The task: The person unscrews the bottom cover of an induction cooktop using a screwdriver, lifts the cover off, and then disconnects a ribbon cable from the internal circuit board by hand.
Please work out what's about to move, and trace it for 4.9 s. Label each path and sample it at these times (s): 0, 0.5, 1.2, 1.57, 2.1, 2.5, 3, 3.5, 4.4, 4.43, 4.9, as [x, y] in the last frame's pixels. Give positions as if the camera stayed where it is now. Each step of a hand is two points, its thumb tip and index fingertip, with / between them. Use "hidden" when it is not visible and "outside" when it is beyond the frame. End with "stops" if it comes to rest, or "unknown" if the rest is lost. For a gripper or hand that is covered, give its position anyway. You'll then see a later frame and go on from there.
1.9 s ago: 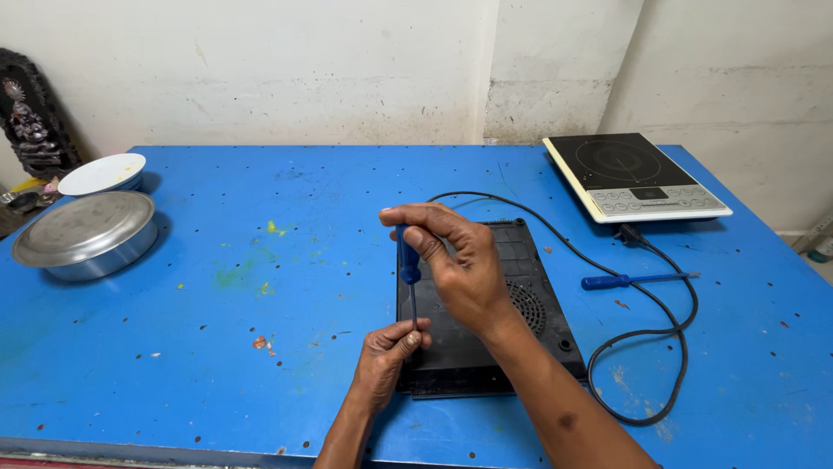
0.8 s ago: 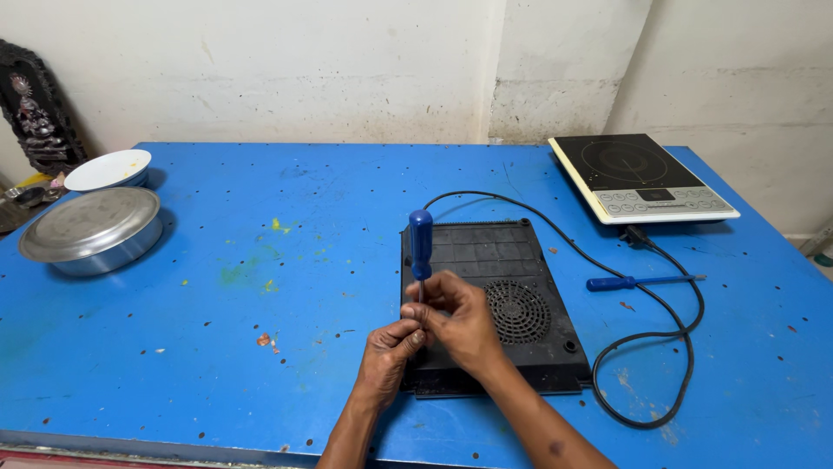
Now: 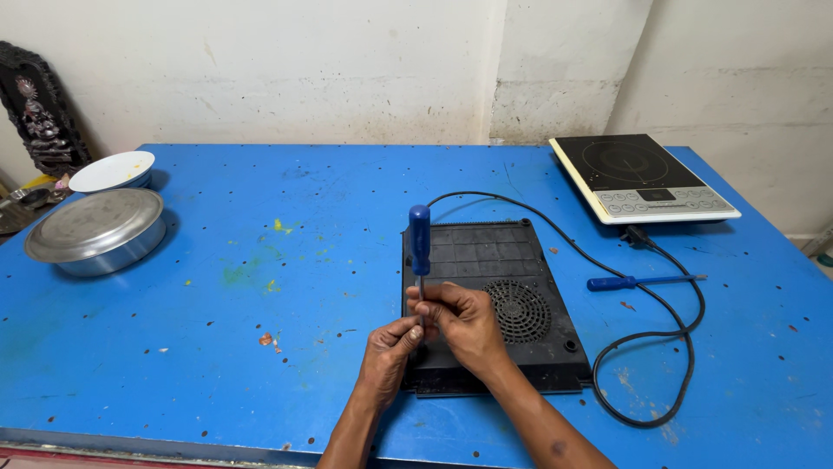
long blue-handled screwdriver: [422, 279] [424, 280] [428, 277] [426, 276] [432, 276] [427, 274] [425, 278] [457, 259] [533, 309] [534, 311] [531, 316]
left hand: [421, 329]/[432, 319] [427, 332]/[427, 324] [424, 330]/[426, 319] [422, 329]/[432, 316] [429, 333]/[428, 321] [424, 330]/[429, 318] [431, 335]/[428, 314] [421, 334]/[430, 315] [432, 237]/[418, 215] [435, 236]/[422, 213] [437, 241]/[439, 227]
right hand: [420, 304]/[412, 292] [419, 311]/[418, 298] [418, 314]/[414, 300] [424, 307]/[417, 295] [420, 312]/[418, 292] [425, 310]/[415, 296] [427, 316]/[411, 299] [441, 297]/[433, 280] [516, 384]/[554, 351] [517, 384]/[554, 352] [522, 376]/[555, 355]

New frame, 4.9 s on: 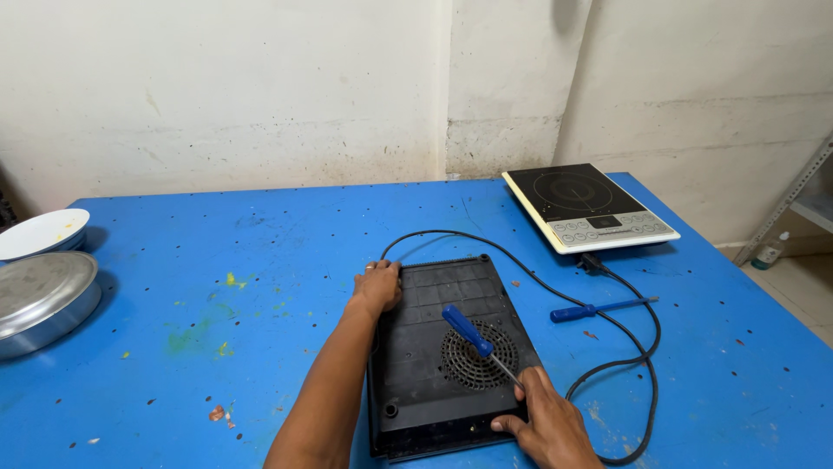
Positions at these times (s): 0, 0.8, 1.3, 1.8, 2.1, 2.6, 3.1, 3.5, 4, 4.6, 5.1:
black induction cooktop with fan vent and cord: [450, 353] [438, 352] [452, 357] [455, 360] [455, 359] [453, 362] [453, 360] [454, 360] [462, 334] [460, 314] [458, 310]
long blue-handled screwdriver: [495, 360] [498, 303] [519, 281] [500, 269] [497, 272] [533, 315] [558, 348] [564, 327] [568, 272] [565, 246] [565, 242]
left hand: [396, 284]/[397, 269] [360, 319]/[343, 305] [369, 367]/[347, 347] [365, 414]/[353, 387] [387, 424]/[351, 389] outside/[349, 383] [388, 463]/[347, 385] [392, 461]/[353, 381] [384, 408]/[363, 337] [373, 366]/[353, 298] [371, 359]/[347, 289]
right hand: [491, 426]/[521, 399] [524, 366]/[532, 334] [547, 326]/[544, 311] [530, 308]/[525, 295] [514, 312]/[523, 299] [524, 352]/[561, 338] [567, 370]/[588, 382] [557, 363]/[574, 377] [564, 300]/[592, 323] [553, 266]/[584, 308] [551, 260]/[584, 302]

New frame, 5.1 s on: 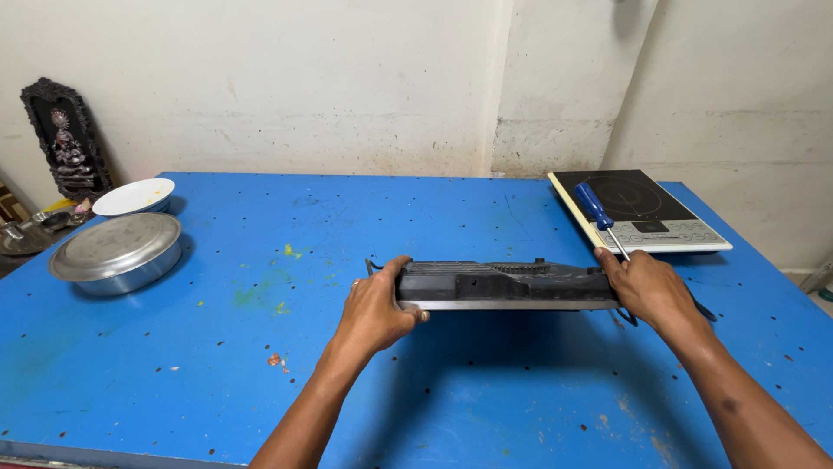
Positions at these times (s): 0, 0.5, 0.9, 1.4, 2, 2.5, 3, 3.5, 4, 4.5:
black induction cooktop with fan vent and cord: [504, 285] [502, 280] [502, 281] [498, 294] [495, 320] [496, 325] [494, 324] [486, 317] [472, 326] [466, 330]
long blue-handled screwdriver: [612, 234] [609, 231] [609, 231] [605, 250] [595, 283] [591, 300] [591, 299] [578, 259] [568, 248] [555, 256]
smaller blue-handled screwdriver: [570, 261] [570, 261] [570, 261] [570, 261] [570, 261] [570, 261] [570, 261] [501, 225] [430, 240] [405, 247]
left hand: [422, 320]/[405, 258] [421, 311]/[397, 262] [422, 310]/[400, 268] [427, 341]/[398, 286] [427, 397]/[409, 343] [432, 380]/[412, 360] [408, 292]/[413, 265] [412, 301]/[399, 287] [430, 363]/[393, 337] [440, 385]/[391, 362]
right hand: [597, 250]/[627, 294] [594, 245]/[625, 284] [593, 246]/[625, 285] [591, 270]/[618, 304] [587, 318]/[609, 324] [582, 333]/[609, 339] [571, 346]/[606, 337] [568, 301]/[594, 292] [559, 285]/[565, 279] [546, 284]/[543, 280]

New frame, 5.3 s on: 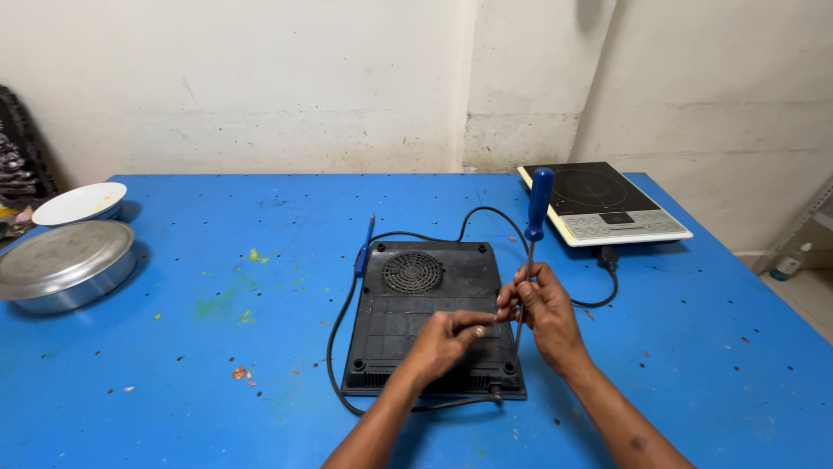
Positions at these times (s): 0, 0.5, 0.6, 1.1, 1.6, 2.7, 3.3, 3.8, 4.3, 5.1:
long blue-handled screwdriver: [531, 253] [521, 289] [520, 291] [525, 290] [529, 292] [527, 302] [523, 292] [527, 306] [529, 300] [521, 300]
left hand: [485, 329]/[495, 319] [515, 350]/[518, 346] [515, 350]/[520, 346] [518, 346]/[526, 348] [514, 346]/[525, 350] [514, 349]/[525, 350] [513, 348]/[521, 348] [516, 355]/[524, 353] stops
right hand: [521, 281]/[515, 281] [513, 315]/[506, 316] [511, 315]/[504, 314] [531, 246]/[536, 216] [521, 242]/[547, 229] [545, 221]/[532, 252] [545, 213]/[519, 231] [529, 218]/[536, 255] [554, 206]/[541, 254] [531, 226]/[531, 255]

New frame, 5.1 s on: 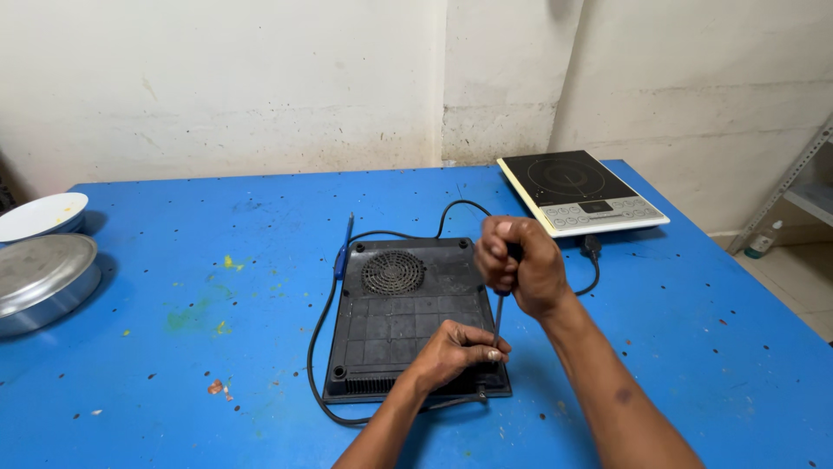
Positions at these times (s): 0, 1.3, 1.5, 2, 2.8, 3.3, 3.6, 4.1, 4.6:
right hand: [506, 224]/[507, 253] [498, 241]/[509, 229] [508, 245]/[506, 229] [507, 242]/[510, 229] [513, 232]/[508, 218] [506, 237]/[503, 220] [496, 242]/[505, 223] [502, 245]/[504, 223] [519, 236]/[511, 222]

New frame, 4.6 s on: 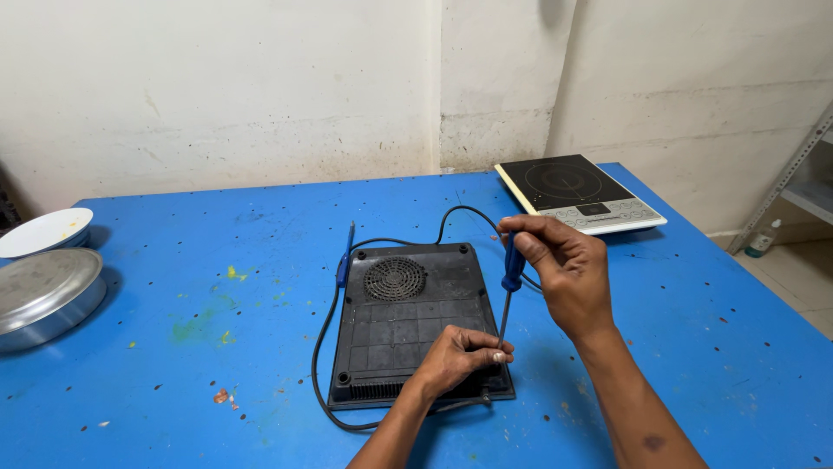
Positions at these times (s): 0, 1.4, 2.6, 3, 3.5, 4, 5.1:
right hand: [514, 238]/[506, 224] [519, 240]/[509, 224] [506, 318]/[502, 309] [500, 323]/[498, 308] [509, 318]/[501, 305] [501, 327]/[499, 312] [499, 330]/[495, 312]

